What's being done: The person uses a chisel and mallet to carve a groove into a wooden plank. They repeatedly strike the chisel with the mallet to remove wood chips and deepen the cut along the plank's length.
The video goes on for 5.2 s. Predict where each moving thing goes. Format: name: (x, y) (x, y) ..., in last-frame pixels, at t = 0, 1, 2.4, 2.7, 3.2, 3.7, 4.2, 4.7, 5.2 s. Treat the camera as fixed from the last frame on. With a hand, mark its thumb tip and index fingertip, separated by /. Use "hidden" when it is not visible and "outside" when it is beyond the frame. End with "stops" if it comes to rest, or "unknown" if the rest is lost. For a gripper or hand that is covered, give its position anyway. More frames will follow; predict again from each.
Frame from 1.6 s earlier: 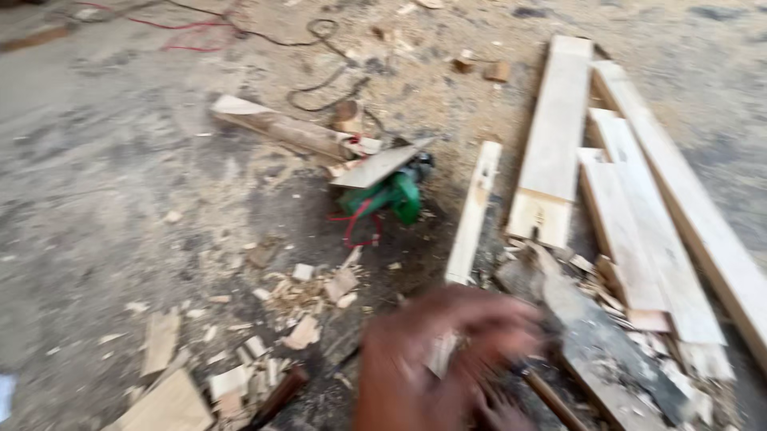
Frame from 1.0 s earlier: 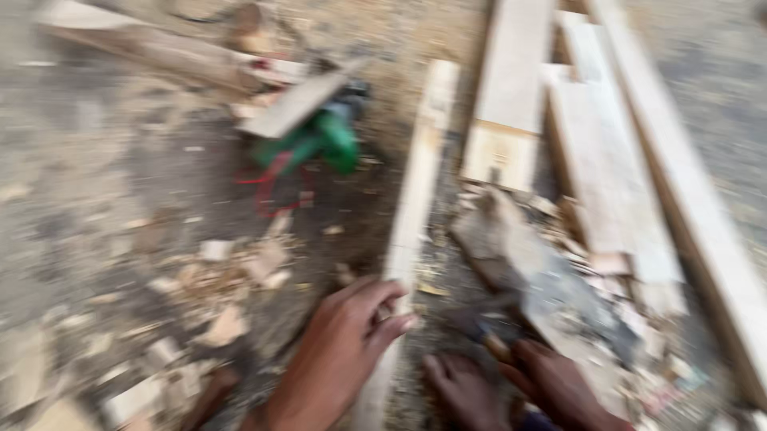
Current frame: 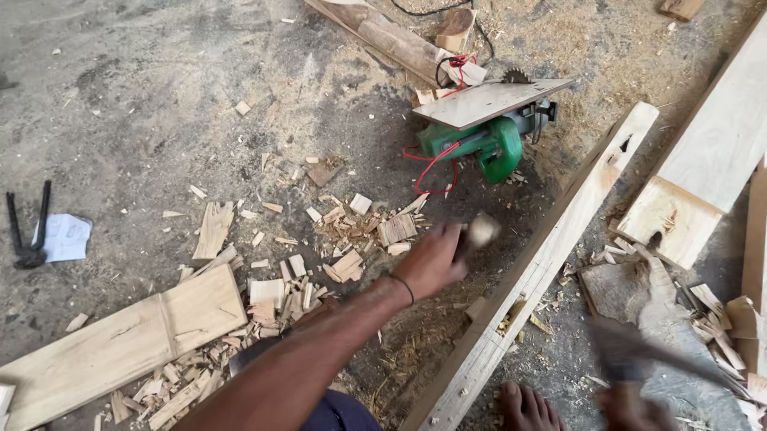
chisel with thick round wooden handle: (477, 236) (637, 247) (628, 199) (609, 184) (604, 265) (635, 277) (654, 292) (655, 285) (644, 285)
adze hammer with wooden handle: (626, 371) (639, 375) (635, 363) (621, 370) (622, 379) (622, 383) (620, 382) outside (748, 410)
left hand: (461, 263)/(459, 234) (659, 294)/(647, 236) (641, 216)/(615, 222) (617, 203)/(599, 209) (613, 310)/(631, 259) (645, 328)/(652, 261) (659, 337)/(669, 269) (658, 329)/(677, 273) (642, 328)/(656, 273)
right hand: (505, 403)/(513, 385) (740, 363)/(753, 404) (726, 321)/(730, 363) (725, 350)/(729, 397) (720, 366)/(729, 416) (712, 365)/(725, 411) (656, 379)/(678, 363) (530, 429)/(532, 390) (526, 421)/(530, 386)

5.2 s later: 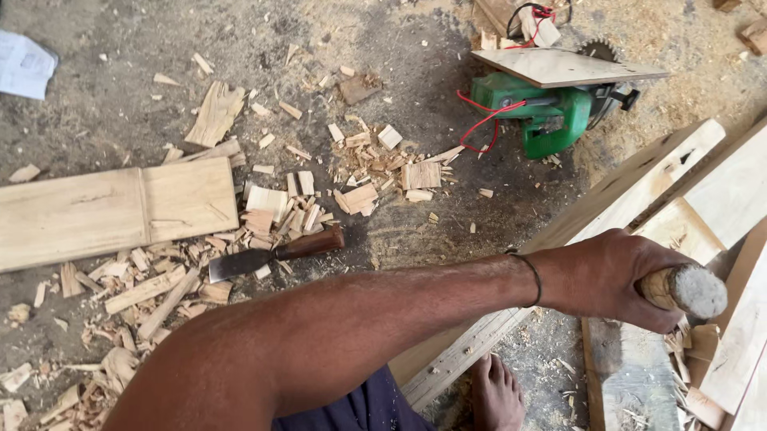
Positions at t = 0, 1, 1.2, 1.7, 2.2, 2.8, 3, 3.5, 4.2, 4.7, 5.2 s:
chisel with thick round wooden handle: (683, 290) (702, 258) (689, 256) (690, 275) (687, 297) (682, 305) (679, 300) (672, 294) (689, 205) (703, 251) (701, 294)
adze hammer with wooden handle: (684, 411) (590, 387) (587, 385) (588, 382) (588, 387) (613, 403) (609, 398) (600, 386) (590, 373) (600, 381) (604, 384)
left hand: (670, 328)/(696, 281) (708, 293)/(723, 270) (702, 303)/(694, 267) (718, 311)/(704, 281) (706, 343)/(703, 306) (694, 350)/(702, 302) (692, 348)/(702, 289) (668, 337)/(677, 291) (701, 234)/(651, 242) (723, 297)/(723, 254) (718, 343)/(730, 286)
right hand: (477, 378)/(489, 349) (682, 390)/(674, 409) (685, 392)/(678, 424) (691, 384)/(680, 420) (692, 395)/(688, 427) (480, 372)/(495, 345) (475, 387)/(488, 355) (483, 385)/(492, 355) (475, 380)/(483, 348) (480, 385)/(491, 351) (484, 386)/(497, 352)

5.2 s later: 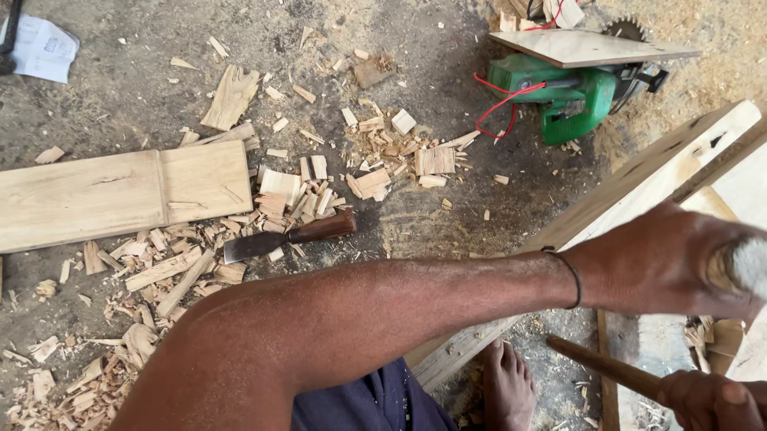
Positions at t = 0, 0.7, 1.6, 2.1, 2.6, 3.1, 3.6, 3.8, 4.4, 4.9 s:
chisel with thick round wooden handle: (742, 267) (753, 277) (718, 262) (590, 337) (714, 172) (720, 196) (735, 244) (744, 252) (723, 266) (746, 281)
adze hammer with wooden handle: (623, 374) hidden hidden hidden (613, 366) (623, 375) (625, 380) (619, 377) (763, 272) hidden
left hand: (760, 318)/outside (753, 326)/outside (715, 308)/(725, 260) (648, 368)/(645, 336) (706, 226)/(699, 214) (762, 243)/(745, 181) (741, 292)/(753, 217) (755, 300)/outside (751, 319)/outside (725, 320)/(752, 270)
right hand: (495, 372)/(510, 337) (487, 366)/(503, 333) (488, 361)/(501, 329) (488, 352)/(499, 321) (715, 358)/(716, 364) (735, 382)/(716, 426) (520, 347)/(544, 340) (481, 371)/(492, 335) (487, 369)/(498, 337) (488, 369)/(500, 334)

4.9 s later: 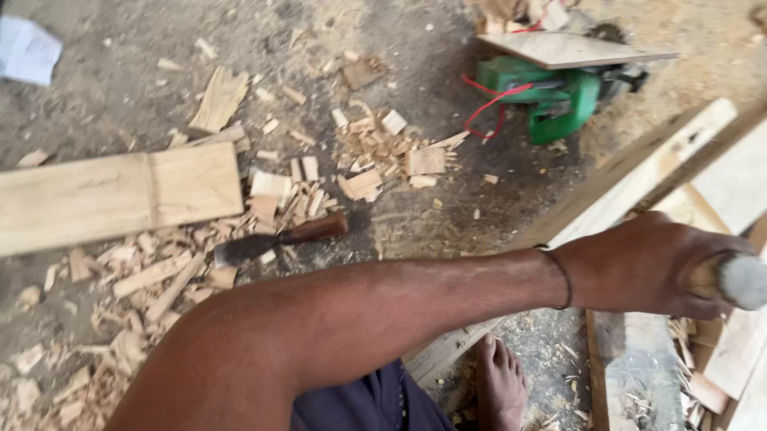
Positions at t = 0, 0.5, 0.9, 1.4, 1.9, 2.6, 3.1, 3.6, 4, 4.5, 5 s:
chisel with thick round wooden handle: (729, 279) (709, 271) (692, 226) (705, 215) (720, 203) (733, 202) (729, 209) (730, 244) (722, 256) (715, 253) (687, 251)
adze hammer with wooden handle: hidden hidden hidden (596, 365) (595, 365) (598, 368) (600, 370) (596, 369) (704, 428) (723, 357) (742, 286)
left hand: (709, 317)/(734, 268) (708, 308)/(724, 253) (697, 252)/(696, 219) outside/(766, 224) (756, 258)/(753, 208) (762, 254)/outside (738, 254)/(747, 202) (750, 300)/(760, 247) (732, 312)/(763, 241) (722, 306)/(753, 242) (689, 293)/(700, 228)
right hand: (482, 369)/(493, 334) (486, 377)/(496, 336) (485, 353)/(497, 333) (705, 364)/(686, 404) (698, 363)/(687, 408) (701, 369)/(693, 416) (700, 372)/(693, 411) (653, 371)/(677, 360) (482, 368)/(490, 340) (481, 361)/(490, 332) (476, 356)/(486, 328)

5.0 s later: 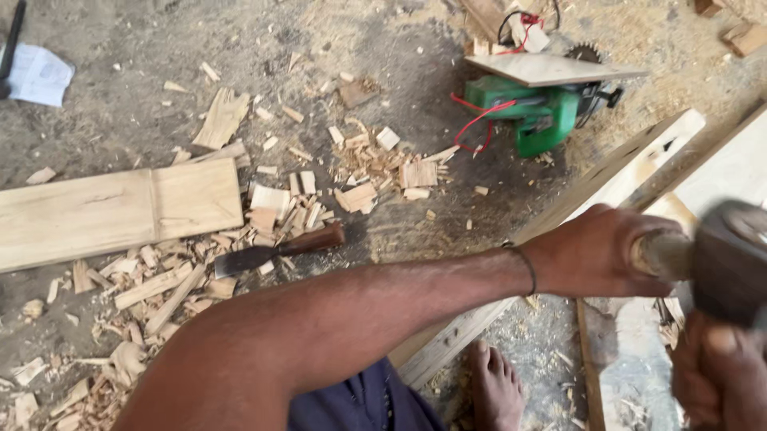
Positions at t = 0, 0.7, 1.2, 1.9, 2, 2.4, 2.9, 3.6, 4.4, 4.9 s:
chisel with thick round wooden handle: (663, 255) (622, 257) (622, 257) (675, 261) (659, 262) (679, 256) (677, 259) (648, 264) (677, 219) (690, 208)
adze hammer with wooden handle: (729, 293) (691, 377) (698, 406) (642, 395) (646, 411) hidden hidden (595, 361) (597, 355) (588, 352)
left hand: (672, 297)/(679, 235) (497, 314)/(489, 256) (511, 319)/(486, 263) (685, 305)/(691, 267) (661, 299)/(667, 265) (673, 298)/(682, 252) (675, 302)/(684, 266) (642, 307)/(634, 286) (666, 244)/(686, 225) (682, 242)/(669, 211)
right hand: (475, 369)/(483, 340) (467, 357)/(474, 332) (464, 366)/(465, 338) (469, 379)/(474, 348) (472, 378)/(476, 344) (481, 376)/(484, 348) (482, 379)/(486, 351) (683, 367)/(675, 373) (675, 338)/(666, 354) (654, 340)/(642, 345)

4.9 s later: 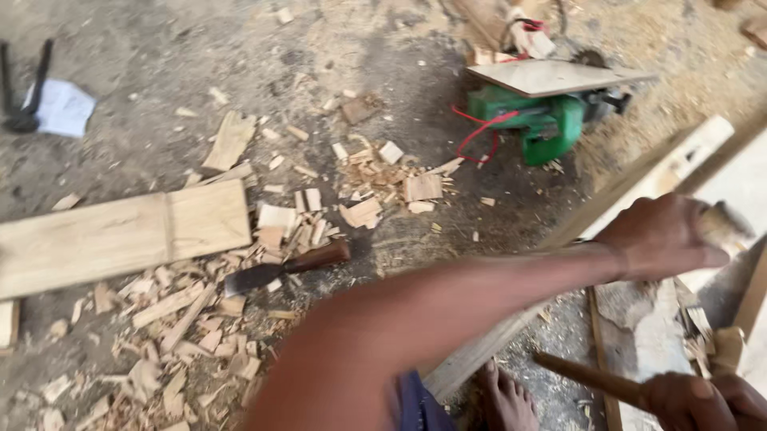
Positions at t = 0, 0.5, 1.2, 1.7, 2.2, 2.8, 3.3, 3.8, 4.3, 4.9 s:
chisel with thick round wooden handle: (720, 224) (703, 235) (735, 249) (759, 273) (746, 287) (702, 289) (660, 282) (711, 191) outside (740, 237)
adze hammer with wooden handle: (608, 384) (617, 395) (620, 406) outside (721, 375) outside (753, 316) (614, 384) (623, 392) (625, 395)
left hand: (712, 261)/(697, 225) (717, 281)/(706, 215) (740, 290)/(743, 221) (762, 314)/outside (739, 328)/outside (702, 332)/(724, 283) (672, 322)/(683, 281) (701, 227)/(671, 222) outside (747, 283)/(753, 222)
right hand: (681, 374)/(668, 378) (709, 404)/outside (490, 402)/(485, 362) (493, 398)/(496, 361) (498, 399)/(495, 358) (495, 395)/(498, 360) (490, 391)/(490, 352) (716, 395)/(723, 395) (735, 406)/outside (721, 407)/outside

